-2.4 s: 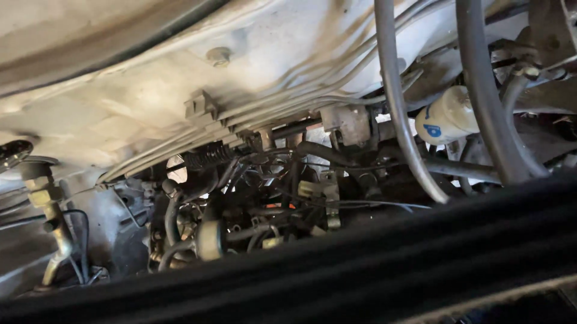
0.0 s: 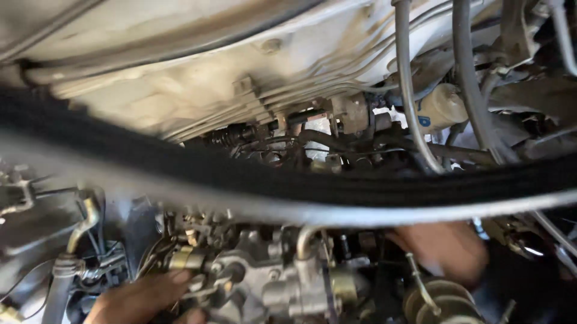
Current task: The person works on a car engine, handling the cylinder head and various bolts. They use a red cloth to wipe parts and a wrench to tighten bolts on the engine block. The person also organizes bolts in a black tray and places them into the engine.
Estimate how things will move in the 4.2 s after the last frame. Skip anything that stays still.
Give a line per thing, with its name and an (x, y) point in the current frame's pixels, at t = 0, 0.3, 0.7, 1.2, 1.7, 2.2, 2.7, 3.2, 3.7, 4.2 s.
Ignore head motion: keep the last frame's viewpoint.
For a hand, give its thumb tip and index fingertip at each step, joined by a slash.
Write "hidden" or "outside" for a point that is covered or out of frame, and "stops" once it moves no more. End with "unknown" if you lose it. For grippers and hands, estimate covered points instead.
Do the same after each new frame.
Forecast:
cylinder head with carburetor and manifolds: (370, 310) outside outside outside outside outside outside outside outside outside
left hand: (196, 310)/(187, 280) outside/(205, 309) outside/(212, 310) outside/(203, 319) outside/(202, 315) outside/(190, 309) outside/(207, 308) (227, 320)/(229, 295) outside outside
right hand: (396, 219)/(376, 196) (372, 236)/(350, 184) (371, 241)/(328, 199) (369, 250)/(337, 217) (369, 253)/(325, 214) (366, 256)/(324, 214) (359, 268)/(333, 211) outside/(400, 322) outside outside

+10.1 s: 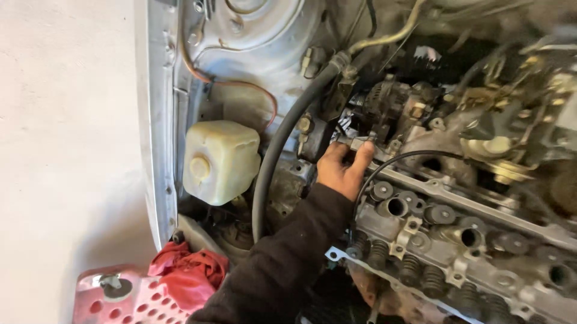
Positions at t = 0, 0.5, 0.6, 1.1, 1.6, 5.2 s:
cylinder head with carburetor and manifolds: (460, 248) (477, 254) (478, 250) (489, 255) (492, 265) hidden
left hand: (367, 147)/(355, 158) (357, 124)/(342, 132) (355, 119)/(334, 124) (348, 119)/(329, 120) (351, 122)/(332, 123) unknown

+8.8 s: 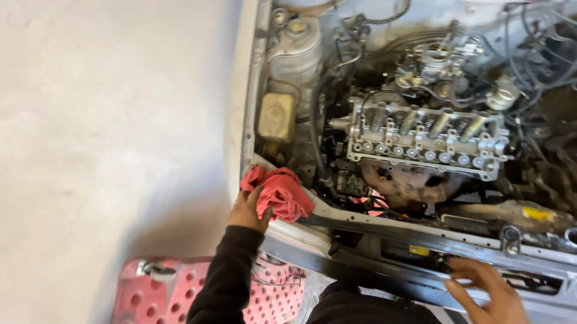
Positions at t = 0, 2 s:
red cloth: (278, 192) (252, 193)
left hand: (273, 206)/(263, 185) (261, 219)/(253, 186)
right hand: (446, 284)/(454, 264) outside/(421, 310)

